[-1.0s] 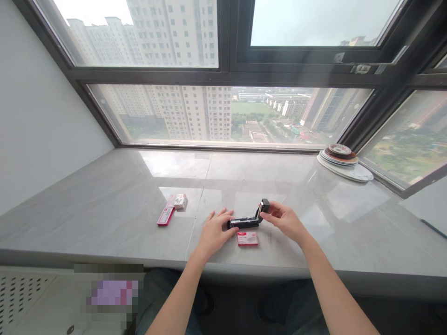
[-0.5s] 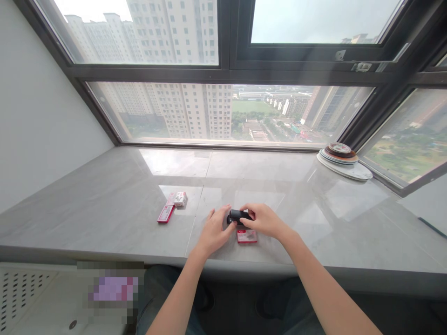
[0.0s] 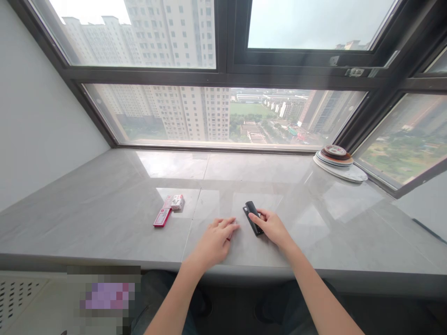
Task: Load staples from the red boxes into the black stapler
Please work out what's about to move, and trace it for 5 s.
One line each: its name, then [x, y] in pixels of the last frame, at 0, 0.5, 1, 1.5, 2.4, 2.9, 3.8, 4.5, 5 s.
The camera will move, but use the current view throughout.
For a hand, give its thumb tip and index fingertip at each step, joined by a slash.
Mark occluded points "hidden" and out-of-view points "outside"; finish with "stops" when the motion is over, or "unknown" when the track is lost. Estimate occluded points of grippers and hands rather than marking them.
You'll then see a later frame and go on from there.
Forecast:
black stapler: [253, 218] [243, 222] [242, 221] [241, 222] [242, 224] [242, 223] [242, 223] [243, 223] [282, 213]
red staple box: [240, 234] [234, 226] [232, 233] [232, 233] [232, 233] [232, 233] [232, 233] [234, 239] [277, 228]
red staple box: [162, 218] [162, 218] [162, 221] [224, 224] [233, 232] [233, 232] [233, 232] [234, 234] [276, 224]
red staple box: [168, 203] [168, 203] [168, 203] [168, 203] [168, 203] [171, 214] [234, 228] [234, 229] [276, 218]
small white patterned box: [177, 202] [177, 202] [177, 202] [177, 202] [177, 202] [177, 202] [184, 199] [233, 214] [270, 204]
left hand: [225, 240]/[242, 227] [230, 240]/[238, 210] [168, 222]/[158, 211] [225, 234]/[226, 217] [228, 226]/[227, 204] [172, 223]/[171, 208] [193, 201]/[191, 201] [229, 208]/[231, 210] [274, 204]/[264, 199]
right hand: [252, 214]/[252, 212] [242, 219]/[239, 215] stops

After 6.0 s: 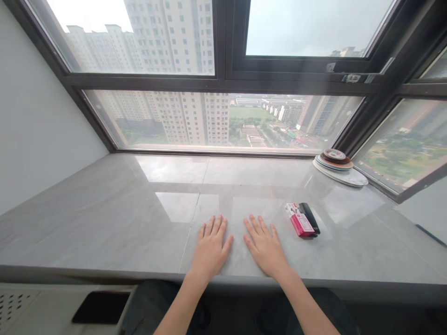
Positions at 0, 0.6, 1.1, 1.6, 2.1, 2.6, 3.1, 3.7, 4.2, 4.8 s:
black stapler: [310, 219] [310, 219] [310, 219] [310, 219] [310, 219] [310, 219] [310, 219] [310, 219] [263, 222] [243, 230]
red staple box: [302, 231] [302, 231] [302, 231] [302, 231] [302, 231] [302, 231] [302, 231] [302, 231] [253, 235] [232, 233]
red staple box: [302, 227] [302, 227] [302, 227] [302, 227] [302, 227] [302, 227] [302, 227] [302, 227] [253, 230] [212, 230]
red staple box: [303, 223] [303, 223] [303, 223] [303, 223] [303, 223] [303, 223] [303, 223] [303, 223] [254, 225] [213, 225]
small white patterned box: [291, 209] [291, 209] [291, 209] [291, 209] [291, 209] [291, 209] [291, 209] [291, 209] [253, 211] [216, 212]

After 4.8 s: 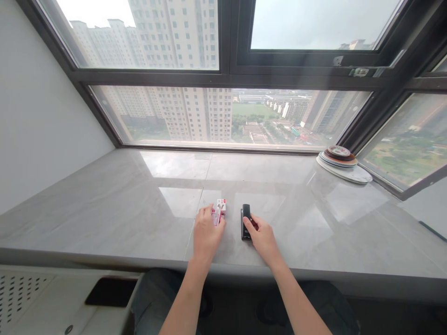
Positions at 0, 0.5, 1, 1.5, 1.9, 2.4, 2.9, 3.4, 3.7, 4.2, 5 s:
black stapler: [246, 221] [245, 221] [244, 223] [235, 219] [228, 216] [247, 218] stops
red staple box: [234, 224] [218, 223] [221, 223] [233, 236] [228, 239] [232, 234] [232, 237] [236, 237] [230, 237] [227, 236] [236, 237]
red staple box: [216, 221] [202, 205] stops
red staple box: [217, 216] [191, 207] [184, 224] stops
left hand: [220, 216]/[215, 203] [197, 208]/[194, 199] [226, 222]/[223, 209] [232, 240]/[234, 228] [232, 243]/[233, 226] [225, 243]/[228, 231] [228, 242]/[228, 231] [229, 242]/[229, 232] [227, 240]/[229, 230] [225, 240]/[228, 232] [225, 231]/[230, 228]
right hand: [247, 217]/[244, 218] [247, 219]/[244, 216] [246, 220]/[246, 215] [243, 219]/[234, 210] [224, 213]/[227, 211] [271, 216]/[266, 221] [240, 232]/[244, 239] [240, 221]/[238, 223] [228, 220]/[228, 222] [232, 238]/[231, 239] [248, 244]/[250, 243]

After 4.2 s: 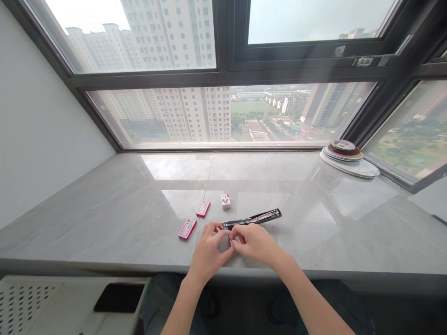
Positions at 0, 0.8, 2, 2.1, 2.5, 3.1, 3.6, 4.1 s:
black stapler: [251, 220] [251, 220] [233, 220] [234, 220] [250, 219] [251, 218] [243, 223] [197, 216]
red staple box: [232, 239] [242, 240] [241, 241] [241, 240] [200, 230] [213, 220] hidden hidden
small white patterned box: [226, 201] [226, 201] [226, 201] [226, 201] [226, 201] [226, 201] [224, 203] [189, 205]
left hand: [230, 243]/[233, 235] [230, 234]/[235, 230] [248, 245]/[241, 232] [245, 245]/[240, 234] [204, 232]/[195, 224] [215, 221]/[214, 201] [225, 216]/[226, 203] [191, 218]/[194, 207]
right hand: [238, 241]/[237, 242] [254, 246]/[256, 246] [232, 220]/[233, 215] [235, 220]/[235, 216] [252, 218]/[252, 214] [254, 218]/[254, 215] [241, 218]/[240, 212] [196, 213]/[196, 209]

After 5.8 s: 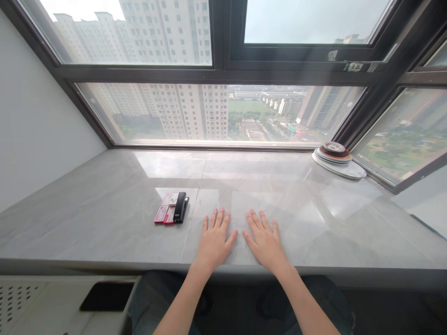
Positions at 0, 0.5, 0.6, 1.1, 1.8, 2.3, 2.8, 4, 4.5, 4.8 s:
black stapler: [180, 207] [180, 207] [180, 207] [180, 207] [180, 207] [180, 207] [180, 207] [195, 202] [228, 209] [243, 206]

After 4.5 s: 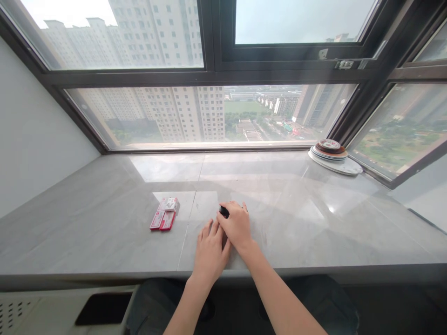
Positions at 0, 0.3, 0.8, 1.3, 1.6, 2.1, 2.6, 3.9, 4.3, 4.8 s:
black stapler: [225, 212] [241, 208] [240, 210] [240, 210] [240, 210] [240, 210] [240, 210] [244, 216] stops
red staple box: [167, 221] [167, 221] [167, 220] [232, 233] stops
left hand: [229, 236]/[229, 219] [229, 234]/[225, 215] [182, 227]/[171, 220] [227, 239]/[229, 223] [234, 240]/[235, 224] [226, 240]/[230, 223] [226, 240]/[229, 221] [223, 227]/[221, 222] stops
right hand: [221, 211]/[220, 204] [261, 193]/[256, 189] [264, 230]/[261, 223] [242, 231]/[244, 242] [243, 229]/[248, 237] [241, 227]/[241, 229] [243, 229]/[241, 231] [230, 218]/[228, 218] [232, 218]/[233, 218] [261, 210]/[261, 211]

